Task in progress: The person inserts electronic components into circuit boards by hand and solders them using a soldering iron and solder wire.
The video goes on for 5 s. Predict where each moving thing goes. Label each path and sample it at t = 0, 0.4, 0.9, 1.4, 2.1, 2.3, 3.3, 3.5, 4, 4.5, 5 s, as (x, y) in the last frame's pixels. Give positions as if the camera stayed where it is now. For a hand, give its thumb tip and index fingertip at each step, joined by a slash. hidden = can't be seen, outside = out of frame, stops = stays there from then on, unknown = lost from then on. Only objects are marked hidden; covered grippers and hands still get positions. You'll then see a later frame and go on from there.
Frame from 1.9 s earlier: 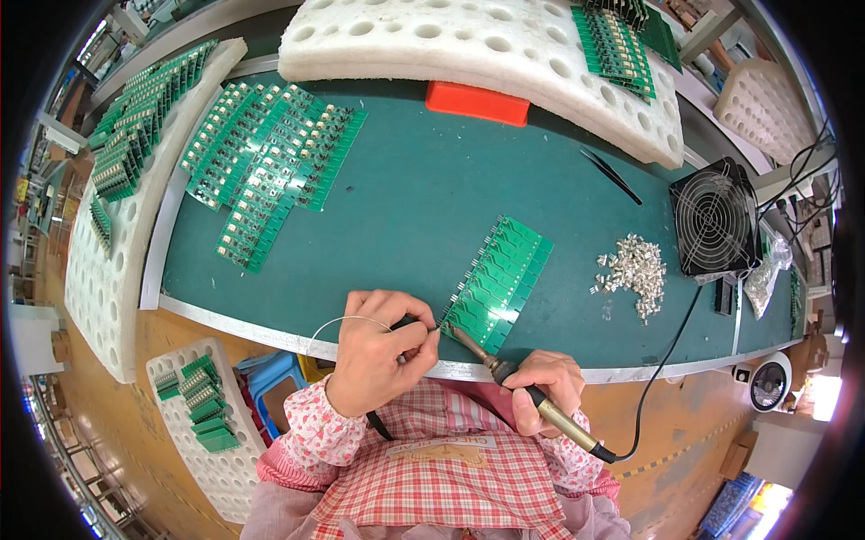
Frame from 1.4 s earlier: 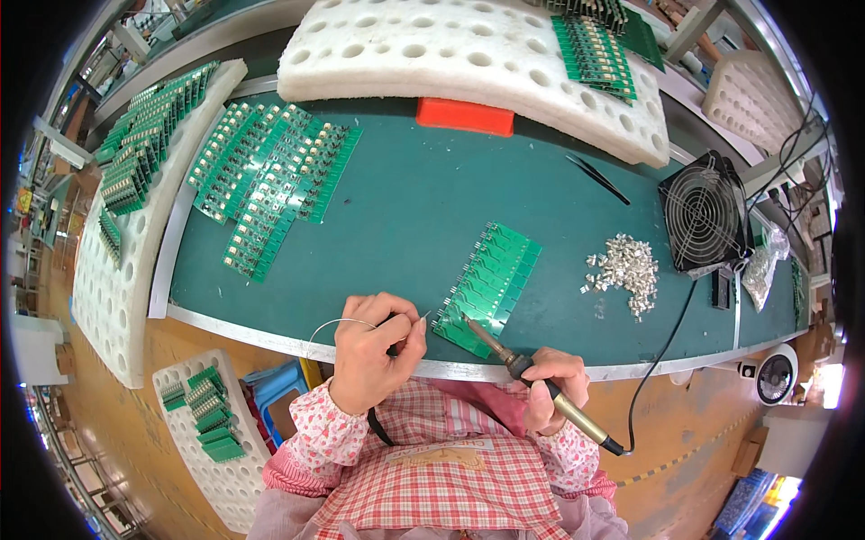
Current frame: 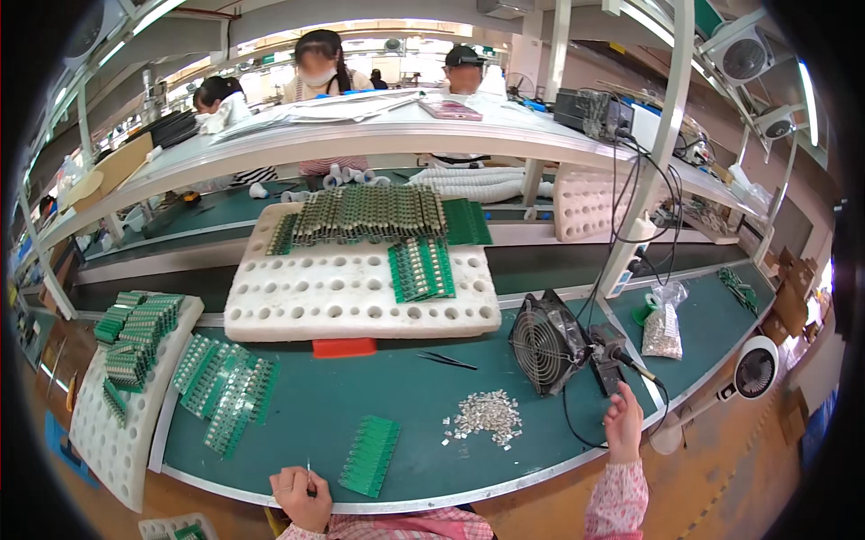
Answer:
solder wire: (308, 470) (318, 471) (323, 472) (332, 469) (323, 472) (326, 469) (318, 464) (313, 469) (319, 468) (298, 491) (308, 484)
left hand: (309, 476)/(310, 486) (322, 475)/(320, 483) (328, 474)/(324, 482) (332, 473)/(327, 483) (326, 474)/(323, 486) (329, 470)/(326, 483) (324, 468)/(320, 482) (320, 470)/(316, 486) (320, 474)/(317, 485) (356, 491)/(334, 489) (360, 493)/(351, 484)
right hand: (630, 386)/(621, 385) (613, 415)/(603, 423) (409, 460)/(411, 460) (390, 505)/(399, 504) (510, 515)/(506, 518) (500, 497)/(497, 501) (715, 489)/(702, 490) (748, 519)/(729, 525) unknown

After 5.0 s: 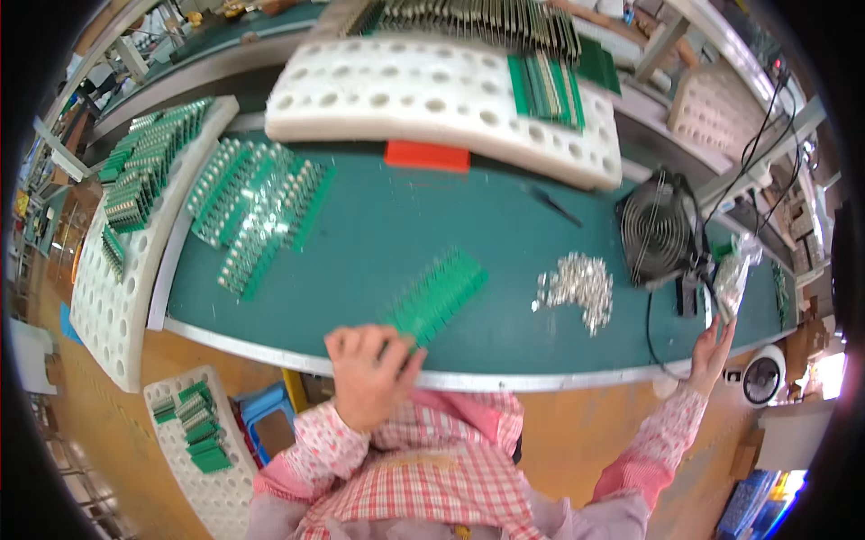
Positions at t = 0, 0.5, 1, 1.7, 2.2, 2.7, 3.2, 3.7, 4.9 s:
soldering iron: (712, 293) (717, 302) (654, 361) (510, 340) stops
solder wire: (351, 340) (365, 331) (369, 238) (359, 239) (367, 242) (370, 244) (374, 243) (377, 243) (390, 221)
green circuit board panel: (432, 300) (426, 288) (425, 249) (401, 230) (408, 237) (415, 240) (417, 244) (421, 248) (425, 267)
left hand: (414, 356)/(408, 344) (420, 323)/(422, 302) (386, 254)/(394, 253) (382, 258)/(383, 247) (390, 263)/(391, 253) (394, 268)/(394, 256) (395, 266)/(399, 256) (393, 266)/(401, 256) (399, 247)/(415, 243)
right hand: (733, 325)/(728, 317) (733, 309)/(720, 300) (657, 377)/(653, 352) (498, 364)/(501, 344) (493, 360)/(496, 340) (491, 358)/(492, 339) (490, 355)/(487, 339) (490, 355)/(489, 338) (497, 358)/(500, 339)

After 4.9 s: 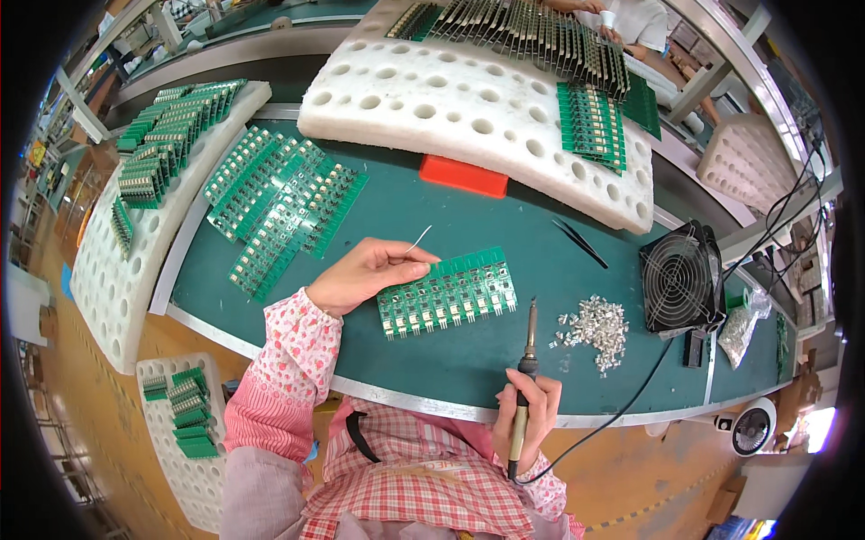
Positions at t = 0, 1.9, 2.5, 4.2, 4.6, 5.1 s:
solder wire: (416, 242) (419, 245) (390, 240) hidden hidden (205, 279)
green circuit board panel: (447, 293) (443, 297) (421, 287) (206, 452) (197, 465) (197, 465)
left hand: (424, 270)/(439, 267) (431, 273)/(443, 269) (402, 268)/(414, 260) (211, 460)/(216, 462) (185, 426)/(198, 417) (270, 259)/(247, 246)
right hand: (505, 389)/(512, 373) (508, 387)/(514, 368) (508, 385)/(514, 368) (533, 365)/(536, 344) (522, 371)/(525, 353) (521, 384)/(522, 369)

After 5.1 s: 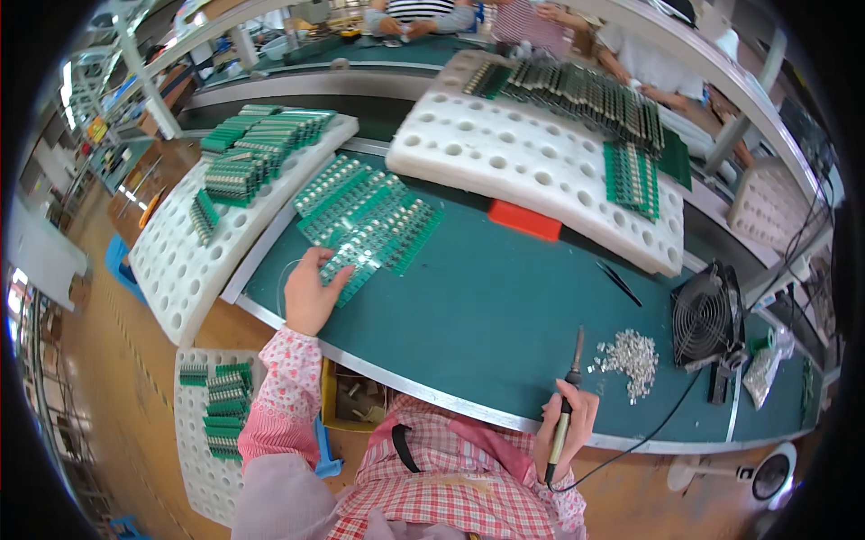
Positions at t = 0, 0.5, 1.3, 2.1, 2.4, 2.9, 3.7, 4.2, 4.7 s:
soldering iron: (569, 396) (586, 400) (740, 378) (738, 364) stops
solder wire: (283, 277) (379, 303) (455, 303) (495, 302) (500, 300) (495, 301) (496, 299) (503, 302) (487, 295)
green circuit board panel: (354, 263) (466, 330) (522, 347) (540, 358) (546, 350) (542, 354) (533, 352) (538, 360) (528, 331)
small white electronic component: hidden hidden hidden hidden (604, 336) (577, 322) (573, 323) (576, 322) hidden
left hand: (347, 270)/(326, 256) (446, 326)/(447, 315) (512, 318)/(513, 300) (549, 348)/(556, 332) (551, 333)/(560, 320) (559, 333)/(563, 327) (563, 330)/(563, 323) (563, 340)/(562, 321) (550, 308)/(552, 302)
right hand: (559, 399)/(562, 384) (559, 405)/(571, 388) (740, 368)/(735, 364) (591, 348)/(598, 344) (604, 349)/(611, 347) (583, 322)/(578, 324) (578, 322)/(576, 324) (579, 324)/(583, 326) (605, 345)/(611, 333)

